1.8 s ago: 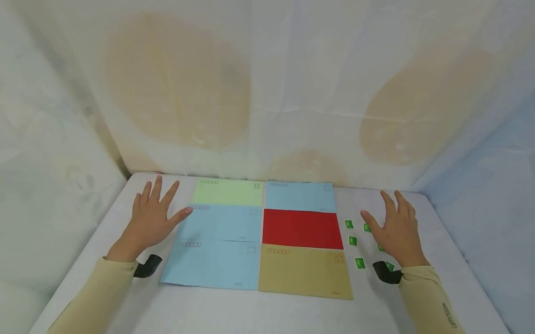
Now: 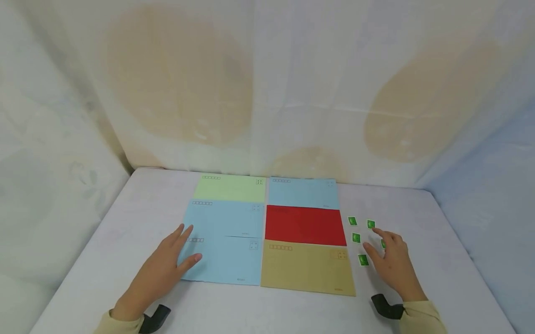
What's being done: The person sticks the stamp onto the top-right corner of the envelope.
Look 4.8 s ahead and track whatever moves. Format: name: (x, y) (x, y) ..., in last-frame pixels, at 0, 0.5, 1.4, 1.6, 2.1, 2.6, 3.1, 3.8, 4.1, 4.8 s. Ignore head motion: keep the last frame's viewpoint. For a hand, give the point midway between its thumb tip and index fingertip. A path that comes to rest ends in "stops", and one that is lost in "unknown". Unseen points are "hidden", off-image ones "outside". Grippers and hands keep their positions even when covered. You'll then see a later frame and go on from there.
green postage stamp: (364, 260) (364, 260) (364, 260) (364, 260) (363, 260) (364, 253) (358, 246) (338, 239) (331, 238) (301, 233)
left hand: (200, 242) (201, 253) (201, 261) stops
right hand: (373, 237) (371, 248) (370, 258) (370, 258) (372, 257) (375, 251) (366, 243) (348, 237) (339, 236) (309, 233)

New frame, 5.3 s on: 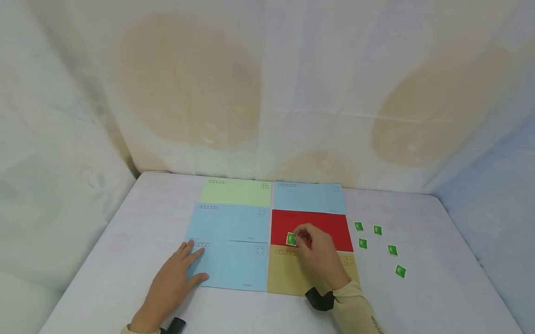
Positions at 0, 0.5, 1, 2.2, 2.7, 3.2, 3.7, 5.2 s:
green postage stamp: (292, 239) (279, 240) (263, 242) (251, 246) stops
right hand: (298, 239) (285, 240) (268, 241) (256, 243) stops

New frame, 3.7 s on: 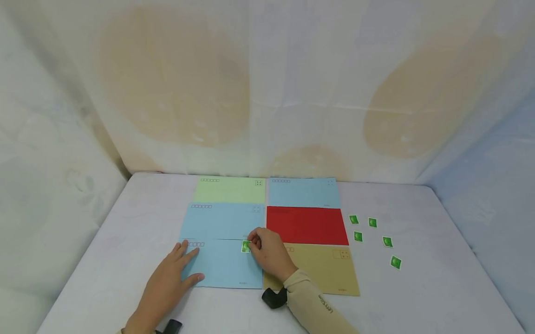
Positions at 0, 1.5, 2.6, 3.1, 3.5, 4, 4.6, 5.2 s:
right hand: (252, 244) (252, 245) (252, 242) (255, 237) (272, 231) (305, 228) (337, 229) (365, 231)

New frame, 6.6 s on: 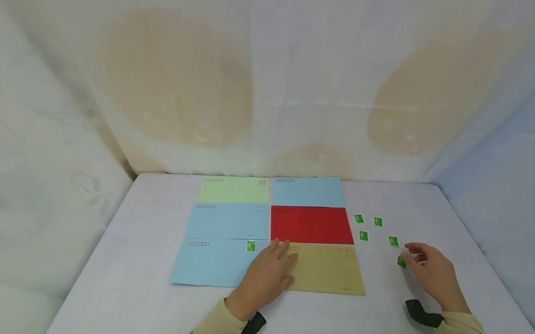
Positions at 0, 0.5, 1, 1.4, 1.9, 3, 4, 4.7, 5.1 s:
green postage stamp: (402, 262) (402, 262) (402, 262) (402, 261) (403, 261) (400, 257) (376, 245) (358, 241) (355, 242)
right hand: (410, 251) (411, 257) (409, 258) (410, 259) (412, 261) (412, 254) (384, 242) (366, 237) (363, 237)

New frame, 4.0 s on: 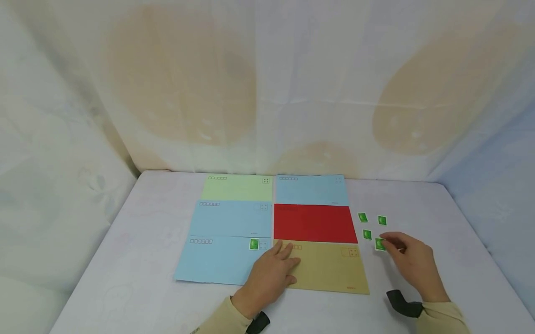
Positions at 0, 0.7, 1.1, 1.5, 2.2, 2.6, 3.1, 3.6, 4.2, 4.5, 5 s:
green postage stamp: (380, 244) (362, 240) (359, 241) (351, 243) (346, 246) (345, 248) stops
right hand: (388, 241) (370, 236) (367, 236) (358, 239) (352, 243) (350, 245) (350, 247) stops

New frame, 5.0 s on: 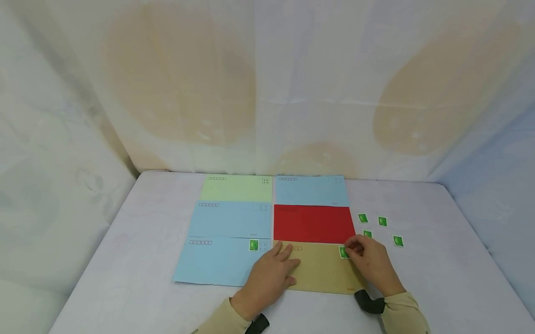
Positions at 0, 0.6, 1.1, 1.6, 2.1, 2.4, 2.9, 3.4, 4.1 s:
right hand: (350, 250) (351, 248) (353, 244) (357, 240) (363, 235) (367, 231) (373, 227) (378, 225) (374, 228)

